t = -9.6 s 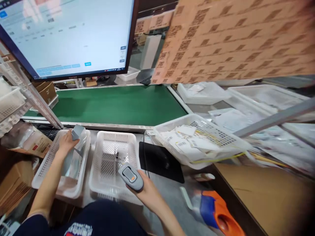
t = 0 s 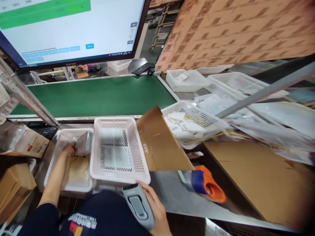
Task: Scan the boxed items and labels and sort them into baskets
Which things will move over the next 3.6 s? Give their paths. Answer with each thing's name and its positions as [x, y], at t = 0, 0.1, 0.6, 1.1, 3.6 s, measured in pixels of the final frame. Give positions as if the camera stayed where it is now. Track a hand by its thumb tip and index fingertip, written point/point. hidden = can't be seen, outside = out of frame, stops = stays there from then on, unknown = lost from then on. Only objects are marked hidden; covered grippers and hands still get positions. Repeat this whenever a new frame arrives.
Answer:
grey handheld barcode scanner: [138, 205] [136, 203] [135, 204] [131, 196] [151, 181]
small clear packet with white label: [75, 144] [74, 144] [72, 152] [80, 144] hidden
left hand: [77, 149]/[74, 150] [75, 148]/[73, 149] [71, 159]/[70, 153] [75, 147]/[75, 146] unknown
right hand: [138, 200]/[133, 186] [137, 198]/[132, 184] [138, 202]/[132, 186] [134, 201]/[129, 183] [145, 190]/[149, 178]

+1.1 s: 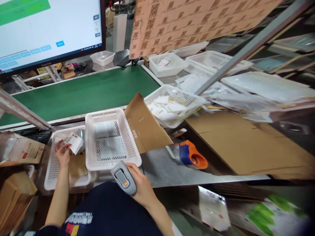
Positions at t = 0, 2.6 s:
grey handheld barcode scanner: [124, 178] [140, 162]
right hand: [126, 182]/[120, 168] [136, 170]/[138, 160]

